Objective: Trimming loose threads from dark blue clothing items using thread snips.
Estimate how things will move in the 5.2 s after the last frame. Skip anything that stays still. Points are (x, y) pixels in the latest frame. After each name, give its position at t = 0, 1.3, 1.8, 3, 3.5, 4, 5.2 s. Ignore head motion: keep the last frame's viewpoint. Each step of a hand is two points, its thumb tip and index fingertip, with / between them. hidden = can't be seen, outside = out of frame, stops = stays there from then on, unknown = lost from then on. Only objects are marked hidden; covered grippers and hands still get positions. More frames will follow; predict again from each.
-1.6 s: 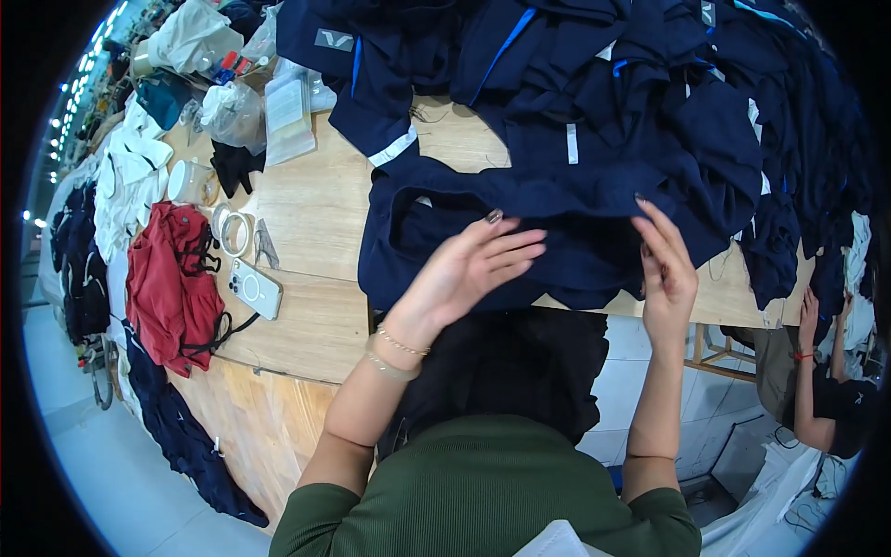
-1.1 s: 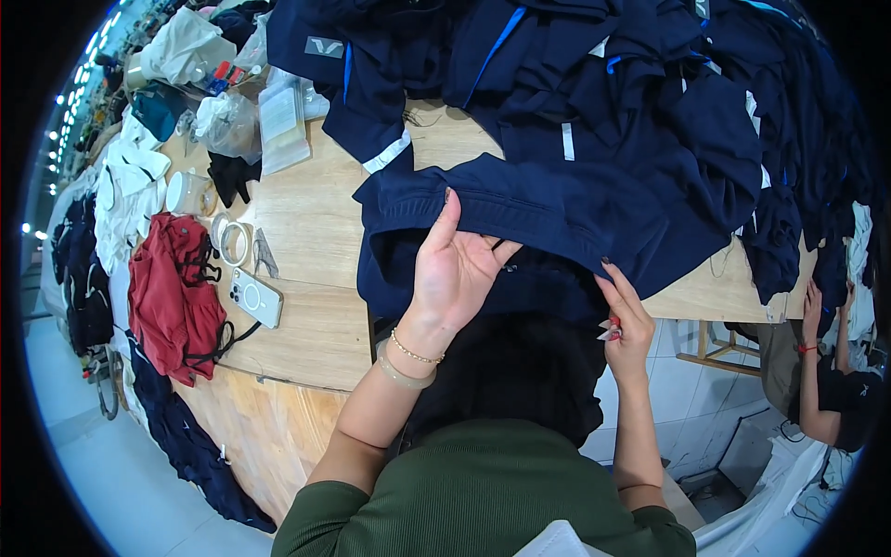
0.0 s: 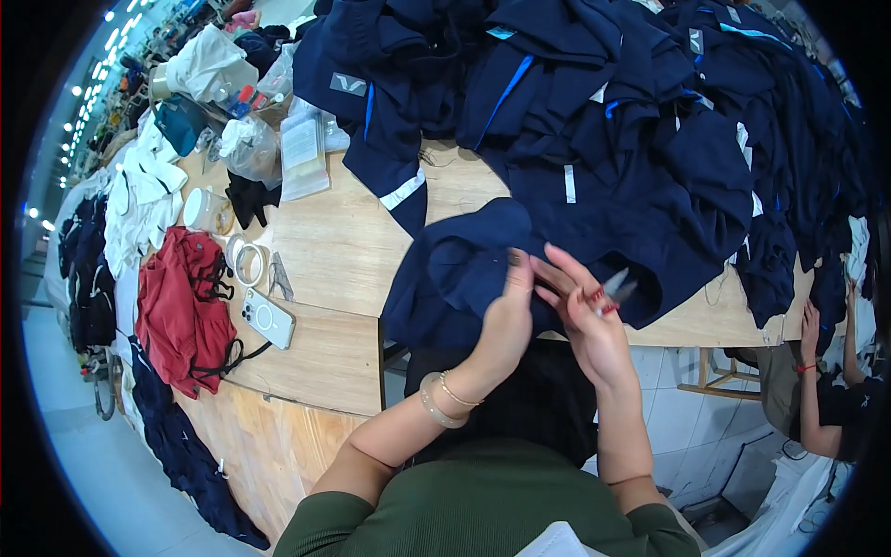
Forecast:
navy shorts with blue stripes: (480, 272) (536, 217) (531, 227) (503, 240) (499, 242) (497, 240) (519, 275)
red-handled thread snips: (610, 294) (845, 226) (686, 272) (660, 260) (622, 262) (609, 262) (806, 295)
left hand: (511, 254)/(538, 236) (251, 231)/(251, 209) (529, 275)/(534, 245) (567, 238)/(564, 242) (569, 236)/(568, 241) (571, 237)/(570, 242) (189, 281)/(198, 270)
right hand: (571, 289)/(548, 257) (783, 178)/(785, 142) (647, 260)/(644, 244) (644, 254)/(653, 257) (624, 273)/(640, 263) (612, 269)/(629, 263) (777, 294)/(782, 270)

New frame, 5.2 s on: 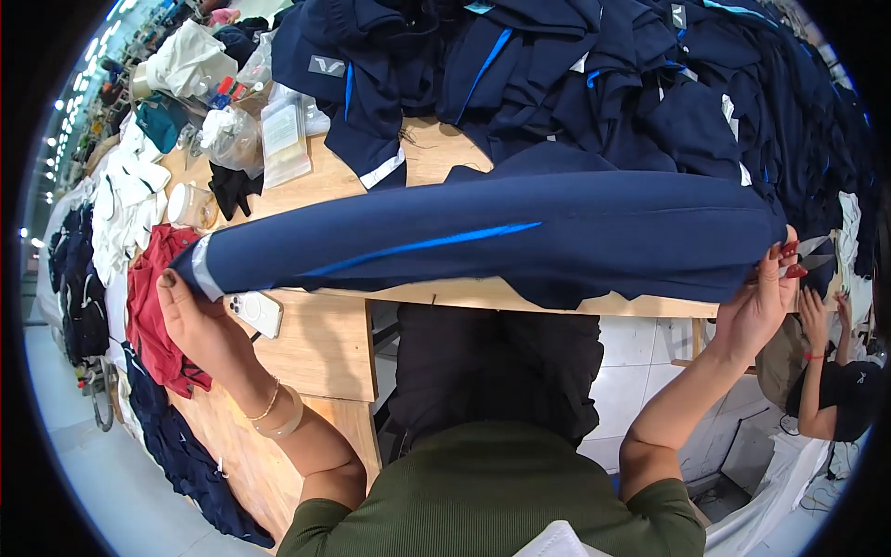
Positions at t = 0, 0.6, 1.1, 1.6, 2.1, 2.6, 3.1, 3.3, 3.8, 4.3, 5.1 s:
navy shorts with blue stripes: (501, 237) (503, 240) (497, 242) (502, 244) (519, 245) (519, 244) (520, 248) (520, 249) (503, 245) (480, 249) (531, 233)
red-handled thread snips: (799, 258) (668, 213) (666, 212) (666, 211) (680, 198) (612, 187) (561, 191) (559, 192) (575, 180) (625, 177) (649, 155)
left hand: (173, 274)/(182, 263) (326, 192)/(322, 197) (544, 301)/(554, 274) (536, 291)/(543, 278) (525, 197)/(526, 189) (526, 190)/(525, 186) (517, 183)/(518, 183) (518, 183)/(519, 183) (435, 175)/(448, 177) (332, 256)/(348, 264) (465, 249)/(451, 233)
right hand: (769, 258)/(773, 234) (646, 208)/(644, 206) (647, 211)/(643, 207) (646, 210)/(642, 207) (676, 205)/(674, 209) (613, 196)/(623, 180) (564, 198)/(572, 187) (561, 199)/(570, 188) (580, 188)/(587, 178) (636, 176)/(624, 165) (599, 150)/(603, 156)

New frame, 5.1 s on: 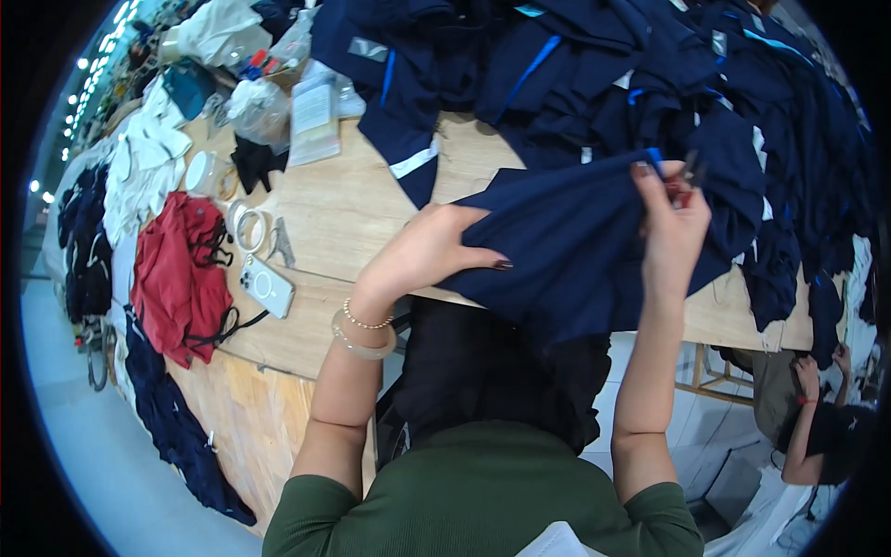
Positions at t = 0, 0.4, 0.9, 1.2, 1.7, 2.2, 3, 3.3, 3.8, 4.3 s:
navy shorts with blue stripes: (564, 244) (583, 251) (572, 256) (569, 256) (579, 253) (578, 237) (575, 226) (578, 226) stops
red-handled thread snips: (685, 181) (721, 229) (701, 260) (701, 263) (717, 258) (629, 259) (608, 251) (608, 254) (596, 255) (625, 249)
left hand: (495, 250)/(481, 233) (499, 204)/(487, 194) (456, 224)/(471, 222) (505, 263)/(515, 249) (501, 239)/(503, 240) (520, 240)/(535, 236) (527, 240)/(547, 237) (528, 234)/(547, 239) (529, 235)/(549, 240) (524, 239)/(545, 233)
right hand: (638, 170)/(641, 176) (696, 215)/(698, 229) (677, 261)/(676, 266) (677, 264)/(676, 269) (698, 259)/(702, 251) (613, 273)/(639, 254) (594, 264)/(618, 250) (595, 268)/(620, 256) (584, 265)/(610, 254) (584, 260)/(617, 222)

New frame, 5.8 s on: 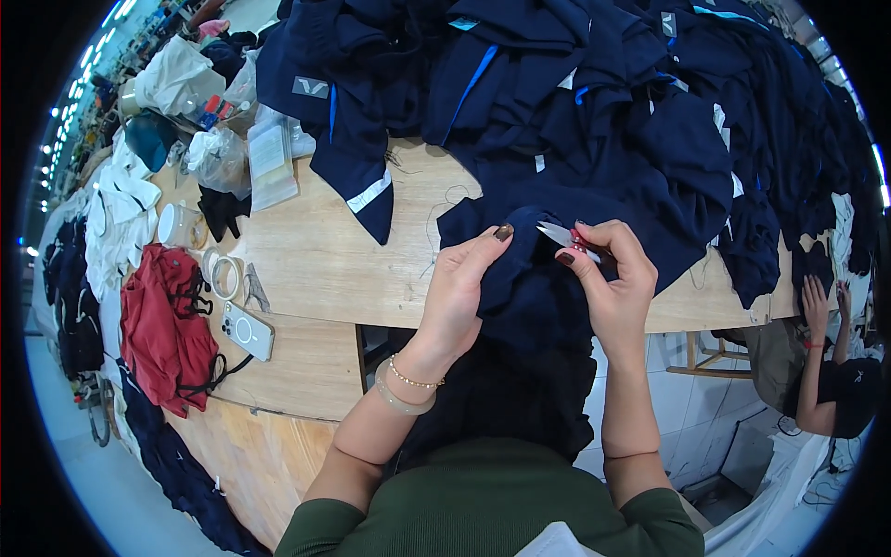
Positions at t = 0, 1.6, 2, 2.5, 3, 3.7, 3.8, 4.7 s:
navy shorts with blue stripes: (529, 265) (526, 279) (526, 279) (527, 280) (537, 263) (499, 241) (497, 237) (552, 176)
red-handled thread snips: (572, 241) (573, 252) (574, 250) (567, 250) (622, 275) (665, 295) (641, 305) hidden
left hand: (497, 239)/(518, 237) (506, 238)/(502, 214) (504, 235)/(500, 211) (503, 238)/(502, 214) (431, 217)/(440, 191) (364, 231)/(347, 210) (364, 230)/(350, 214) unknown
right hand: (562, 250)/(582, 239) (560, 265)/(583, 240) (560, 263)/(581, 240) (561, 258)/(578, 241) (648, 261)/(653, 269) (643, 293)/(640, 295) (621, 305)/(624, 308) unknown

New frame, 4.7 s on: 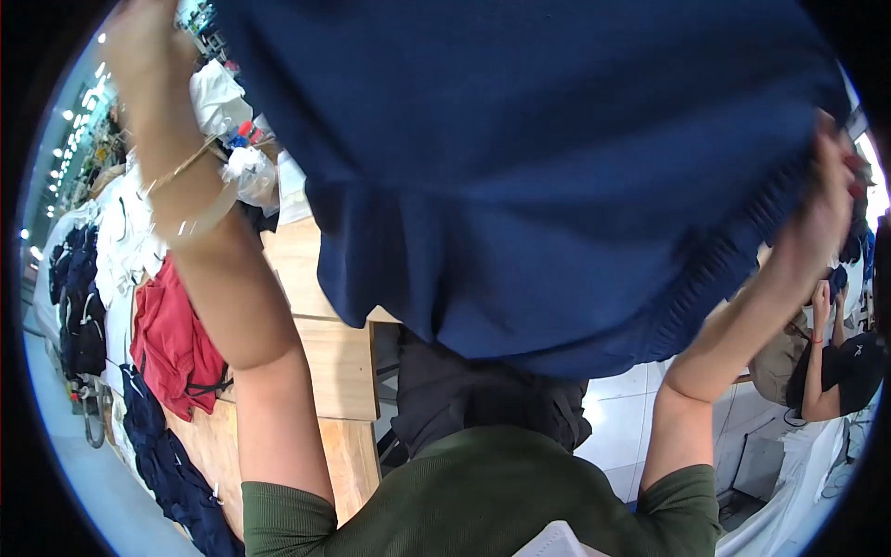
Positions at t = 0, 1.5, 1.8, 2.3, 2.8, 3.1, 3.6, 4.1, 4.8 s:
navy shorts with blue stripes: (529, 181) (491, 236) (509, 244) (510, 222) (511, 222) (508, 219) (508, 221) (509, 221) (503, 210)
red-handled thread snips: (852, 170) (611, 208) (614, 210) (612, 220) (608, 218) (629, 237) (604, 261) (601, 257) (624, 245)
right hand: (825, 141)/(819, 116) (589, 211)/(589, 215) (594, 210)/(590, 218) (596, 220)/(590, 224) (594, 220)/(585, 228) (618, 241)/(619, 241) (598, 263)/(608, 262) (592, 259)/(600, 259) (602, 248)/(606, 221)

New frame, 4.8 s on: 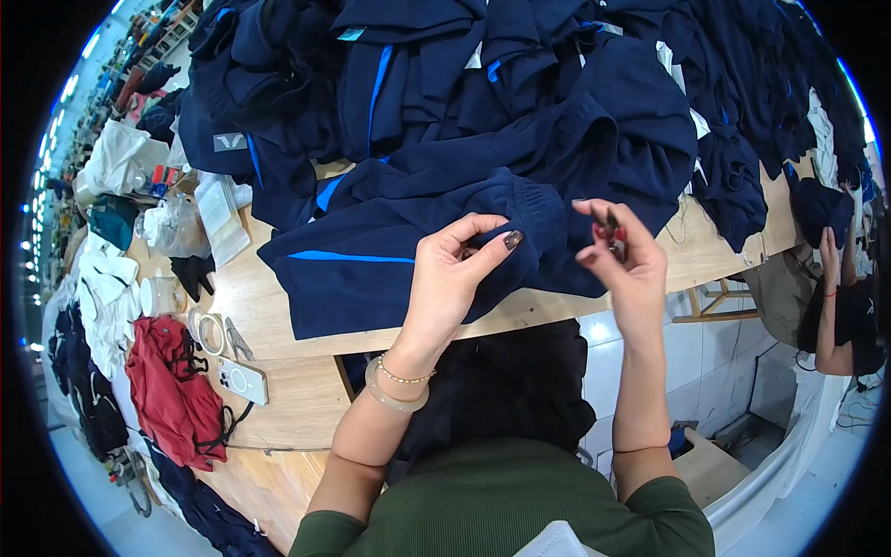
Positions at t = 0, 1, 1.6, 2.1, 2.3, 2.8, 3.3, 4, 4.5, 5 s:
navy shorts with blue stripes: (439, 209) (436, 219) (436, 218) (438, 221) (446, 223) (468, 227) (468, 227) (450, 237) (445, 232) (433, 230)
red-handled thread snips: (611, 234) (585, 189) (601, 238) (573, 273) (568, 271) (592, 240) (556, 203) (557, 205) (550, 243) (506, 237)
left hand: (513, 237)/(516, 226) (519, 218)/(519, 213) (524, 244)/(529, 234) (517, 231)/(521, 231) unknown
right hand: (581, 243)/(584, 202) (586, 205)/(579, 199) (606, 250)/(597, 241) (566, 279)/(577, 275) (559, 279)/(574, 272) (590, 256)/(590, 248) (566, 205)/(550, 210) (565, 209)/(549, 210) (518, 228)/(520, 224) (479, 247)/(478, 233)

